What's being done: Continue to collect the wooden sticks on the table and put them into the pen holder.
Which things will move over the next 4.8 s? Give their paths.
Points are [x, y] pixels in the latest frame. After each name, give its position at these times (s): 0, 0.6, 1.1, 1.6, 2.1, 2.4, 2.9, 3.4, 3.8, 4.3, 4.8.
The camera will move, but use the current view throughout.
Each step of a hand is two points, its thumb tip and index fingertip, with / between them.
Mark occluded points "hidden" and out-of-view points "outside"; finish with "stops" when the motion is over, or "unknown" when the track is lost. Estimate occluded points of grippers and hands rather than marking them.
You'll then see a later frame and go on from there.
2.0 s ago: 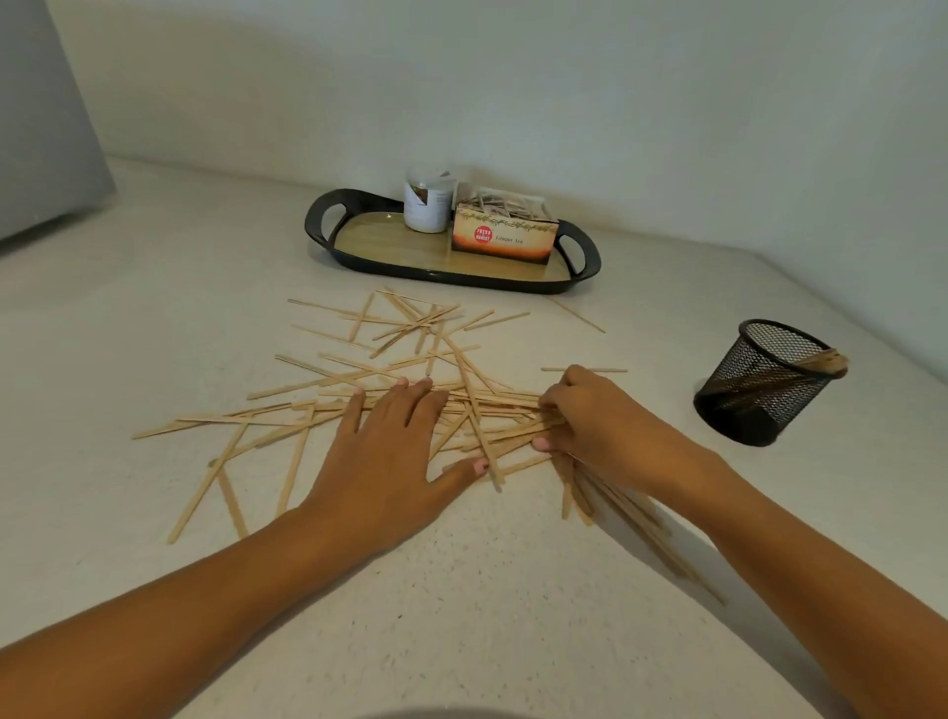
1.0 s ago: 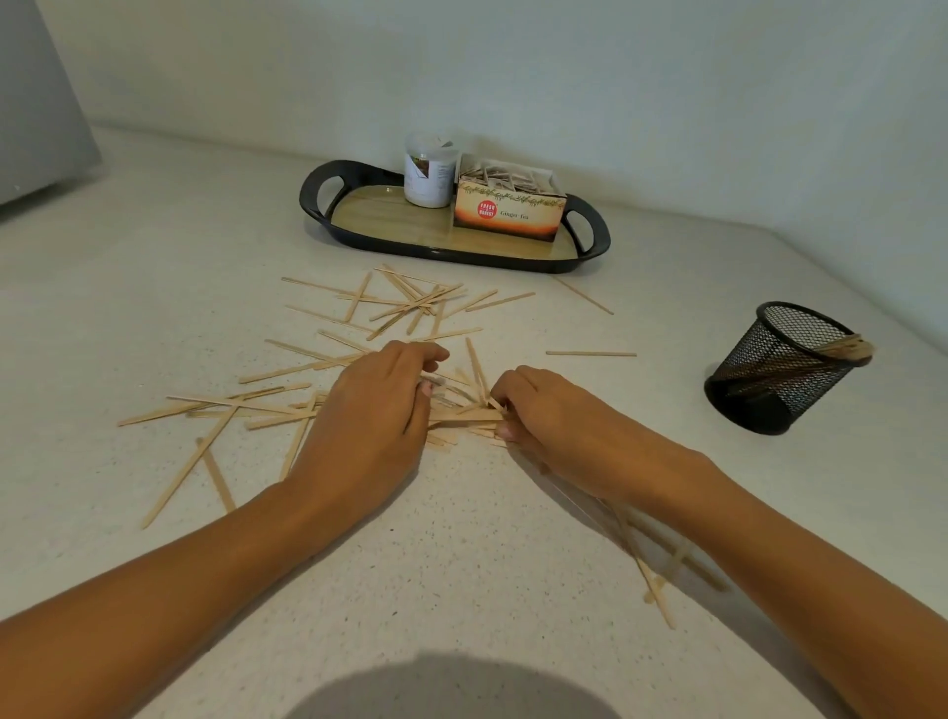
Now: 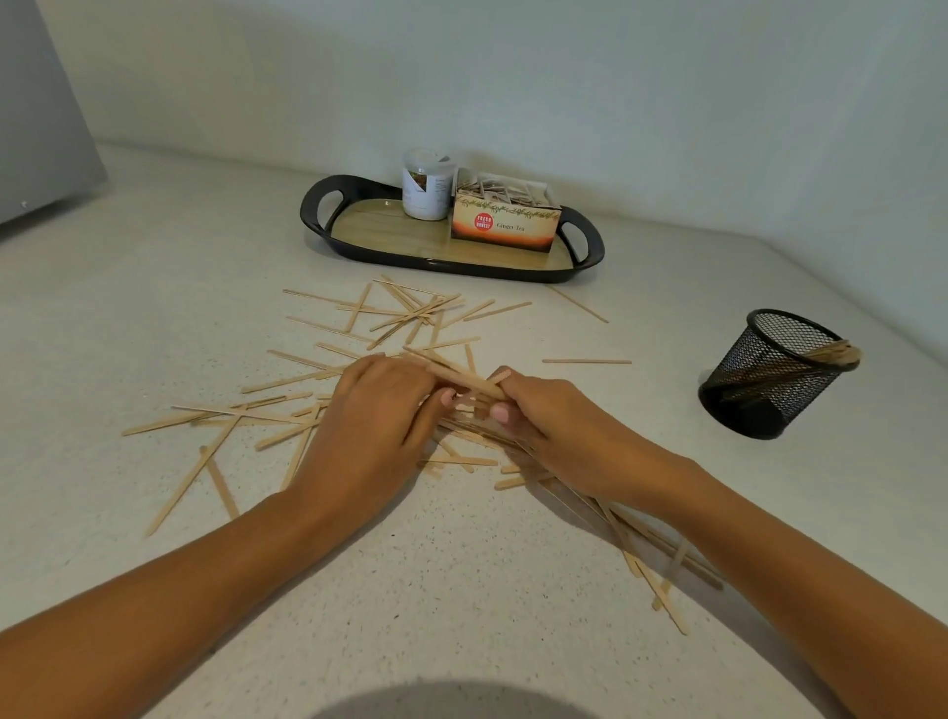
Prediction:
bundle of wooden sticks: [481, 388] [532, 325] [568, 305] [555, 383] [569, 401] [500, 399] [466, 381] [443, 375] [418, 359] [437, 352] [425, 351]
small bunch of wooden sticks: hidden hidden [568, 525] [568, 525] [568, 525] [568, 525] [568, 525] [594, 523] [589, 483] [461, 436] [422, 450]
left hand: [449, 388]/[458, 390] [453, 368]/[452, 314] [450, 368]/[458, 331] [452, 386]/[472, 371] [486, 402]/[504, 375] [519, 426]/[494, 326] [469, 395]/[493, 420] [449, 392]/[475, 409] [431, 380]/[455, 397] [480, 364]/[481, 367] [435, 347]/[462, 340]
right hand: [487, 407]/[489, 423] [508, 335]/[497, 357] [550, 309]/[523, 345] [562, 310]/[546, 349] [530, 326]/[576, 393] [503, 329]/[485, 405] [518, 470]/[526, 404] [591, 500]/[592, 479] [588, 460]/[587, 451] [473, 404]/[463, 390] [465, 416]/[457, 393]

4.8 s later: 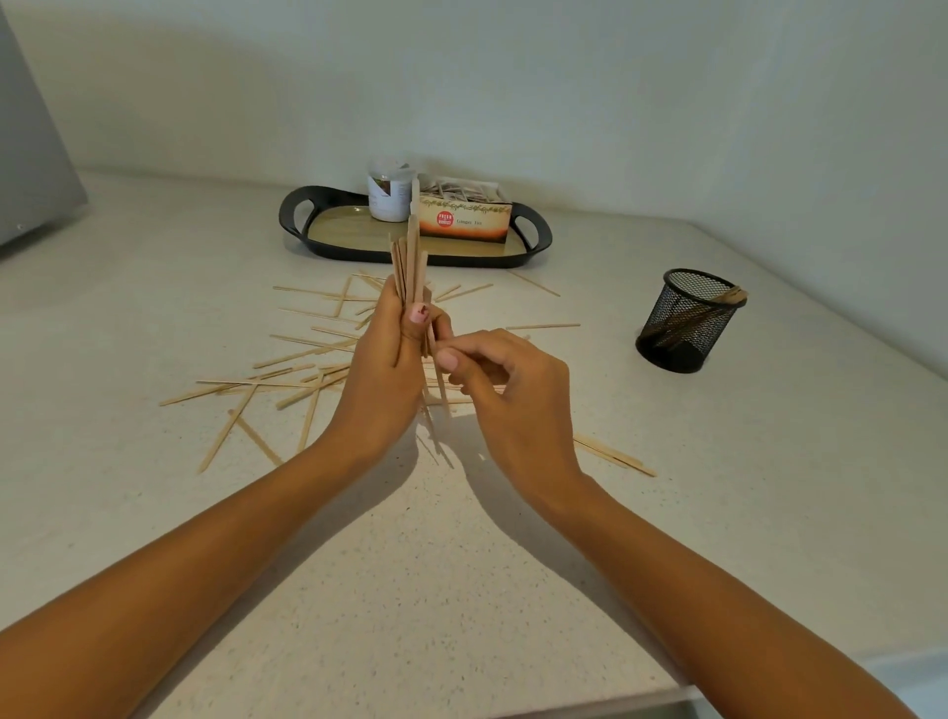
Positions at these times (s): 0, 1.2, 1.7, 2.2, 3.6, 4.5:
bundle of wooden sticks: [412, 304] [390, 356] [392, 346] [394, 355] [446, 382] [631, 270]
left hand: [419, 299]/[439, 295] [435, 338]/[418, 386] [432, 330]/[429, 394] [442, 342]/[415, 391] [470, 378]/[461, 331] [483, 411]/[448, 333]
right hand: [447, 349]/[439, 334] [497, 330]/[473, 339] [491, 333]/[464, 345] [492, 332]/[464, 343] [451, 371]/[445, 356] [664, 270]/[651, 246]

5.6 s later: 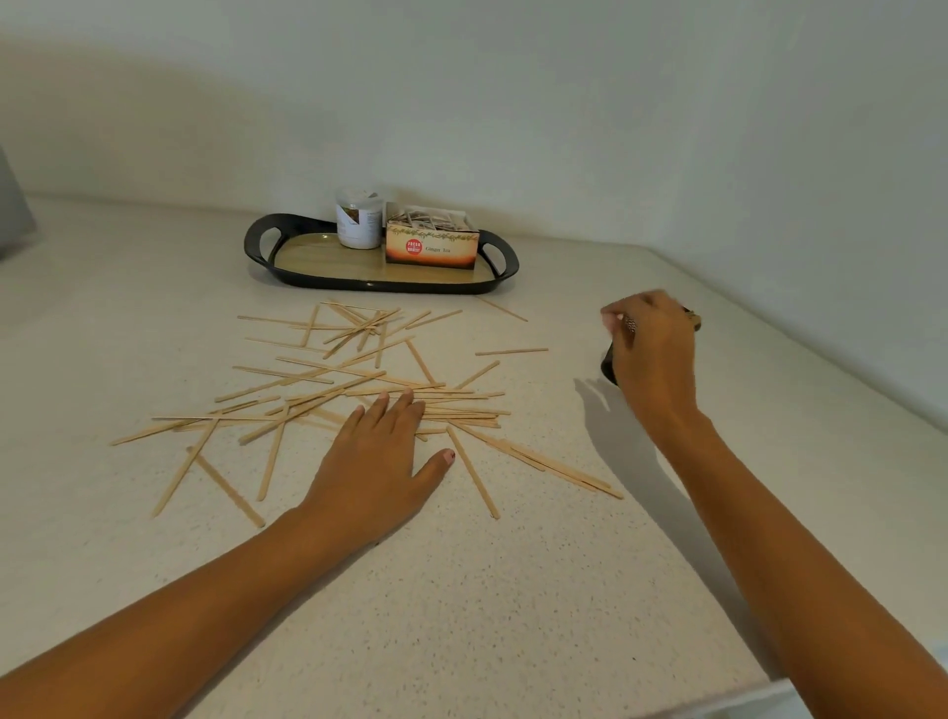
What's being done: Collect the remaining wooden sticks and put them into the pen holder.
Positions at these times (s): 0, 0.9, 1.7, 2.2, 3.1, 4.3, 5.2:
bundle of wooden sticks: hidden [357, 377] [354, 366] [358, 385] [383, 393] [476, 314] [452, 362]
left hand: [450, 444]/[423, 387] [364, 390]/[308, 347] [358, 384]/[323, 340] [361, 385]/[332, 346] [387, 389]/[380, 354] [361, 372]/[359, 346] [361, 375]/[363, 355]
right hand: [616, 316]/[610, 315] [387, 408]/[384, 361] [311, 324]/[302, 314] [365, 390]/[347, 367] [403, 408]/[397, 394] [440, 285]/[449, 292] [410, 308]/[423, 338]

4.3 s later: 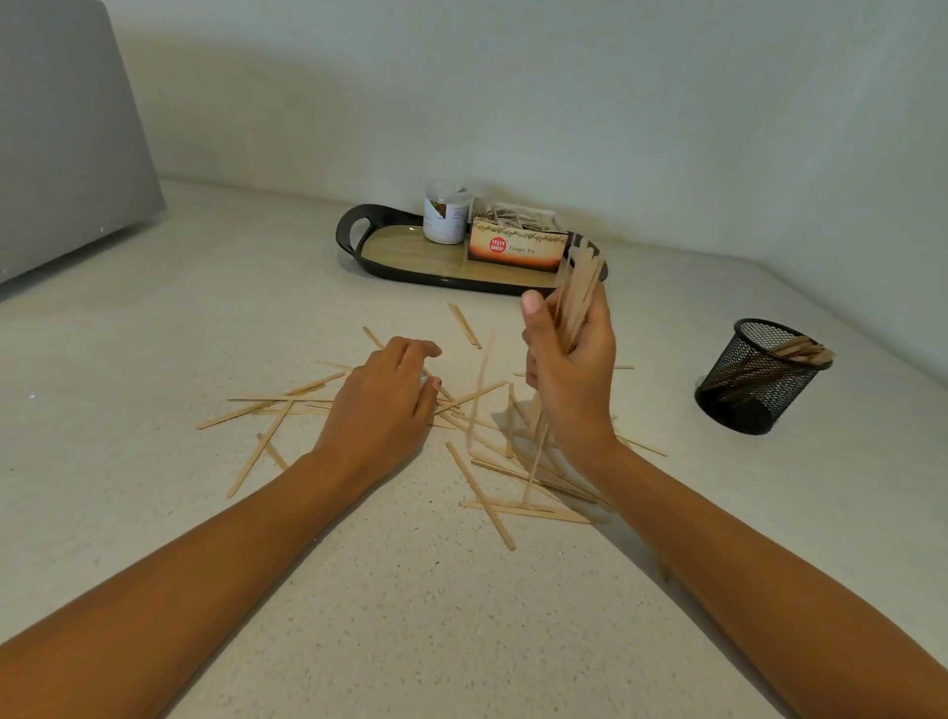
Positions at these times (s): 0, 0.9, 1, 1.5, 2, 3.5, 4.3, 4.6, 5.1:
bundle of wooden sticks: [567, 326] [535, 377] [556, 358] [560, 367] [554, 377] [556, 364] [506, 351] [523, 351] [618, 331]
single wooden stick: hidden hidden hidden hidden hidden hidden hidden [496, 387] [503, 360]
left hand: [435, 373]/[436, 346] [435, 377]/[439, 355] [436, 377]/[439, 357] [437, 379]/[440, 359] [437, 379]/[440, 359] [451, 380]/[456, 365] [468, 384]/[489, 405] [486, 386]/[509, 399] [455, 384]/[480, 400]
right hand: [531, 292]/[540, 300] [497, 314]/[506, 347] [530, 284]/[534, 335] [536, 296]/[554, 308] [533, 301]/[544, 363] [519, 316]/[541, 368] [518, 287]/[497, 309] [557, 276]/[542, 304] [682, 265]/[655, 284]

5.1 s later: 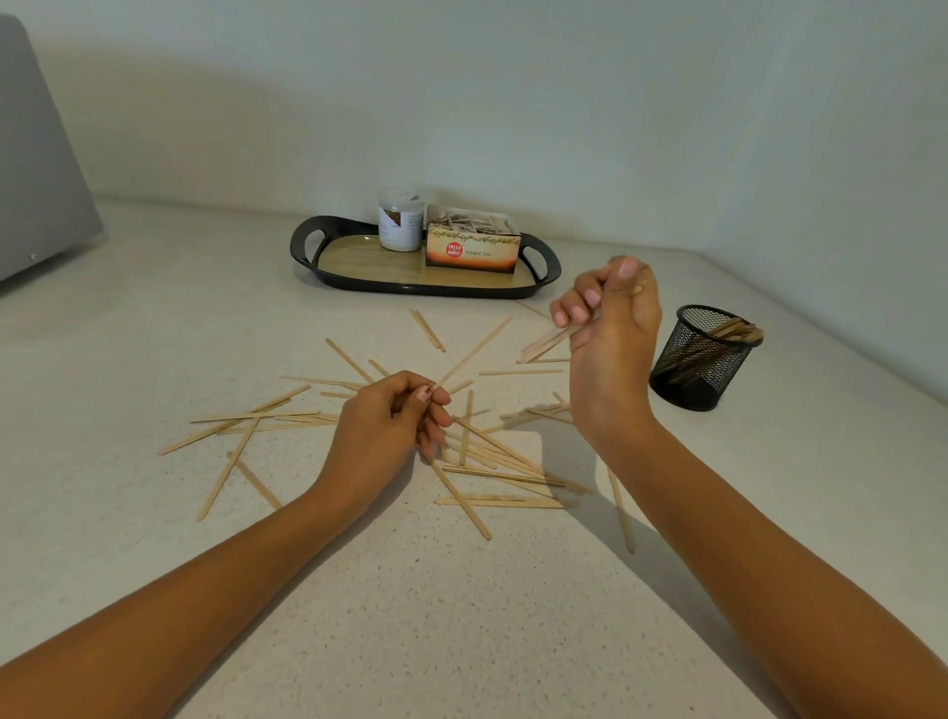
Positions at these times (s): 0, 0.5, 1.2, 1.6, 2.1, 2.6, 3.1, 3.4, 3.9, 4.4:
bundle of wooden sticks: [570, 325] [498, 380] [508, 415] [561, 377] [559, 382] [538, 390] [503, 382] [482, 374] [484, 369] [597, 326]
left hand: [422, 387]/[447, 401] [453, 400]/[475, 410] [435, 388]/[464, 398] [438, 390]/[464, 401] [445, 397]/[474, 408] [448, 401]/[474, 415] [497, 437]/[506, 440] [458, 406]/[469, 437] [437, 399]/[445, 427] [450, 416]/[449, 393]
right hand: [622, 261]/[599, 279] [488, 302]/[472, 341] [500, 330]/[497, 381] [555, 289]/[557, 348] [532, 314]/[551, 366] [501, 351]/[524, 392] [460, 338]/[486, 405] [462, 322]/[466, 371] [505, 348]/[496, 339] [621, 319]/[609, 301]

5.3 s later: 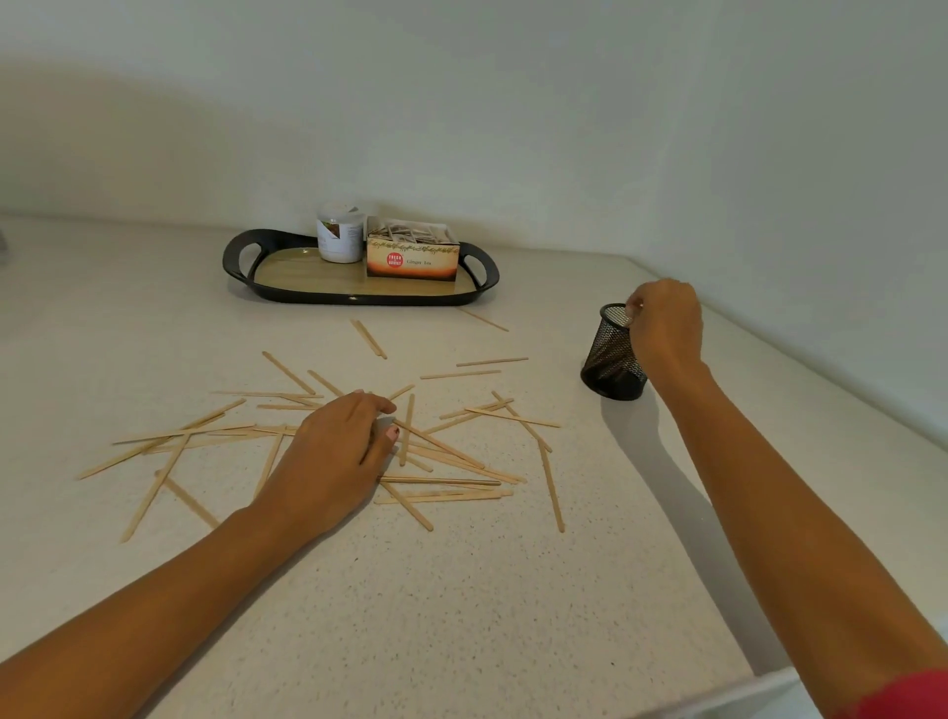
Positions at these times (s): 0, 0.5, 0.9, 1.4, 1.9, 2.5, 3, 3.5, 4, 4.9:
bundle of wooden sticks: [467, 452] [467, 452] [467, 452] [467, 452] [446, 453] [411, 452] [422, 435] [478, 353] [486, 371] [504, 396]
left hand: [390, 422]/[394, 407] [406, 447]/[402, 392] [409, 445]/[408, 391] [410, 446]/[409, 393] [362, 397]/[371, 374] [318, 383]/[331, 383] [323, 386]/[336, 388] [329, 388]/[341, 392] [334, 396]/[343, 396] [340, 396]/[346, 397]
right hand: [655, 313]/[639, 312] [517, 342]/[506, 330] [484, 332]/[493, 326] [494, 361]/[478, 357] [448, 443]/[459, 432] [401, 460]/[415, 441] [437, 427]/[427, 424] [466, 363]/[454, 358] [466, 348]/[465, 355] [479, 332]/[484, 383]

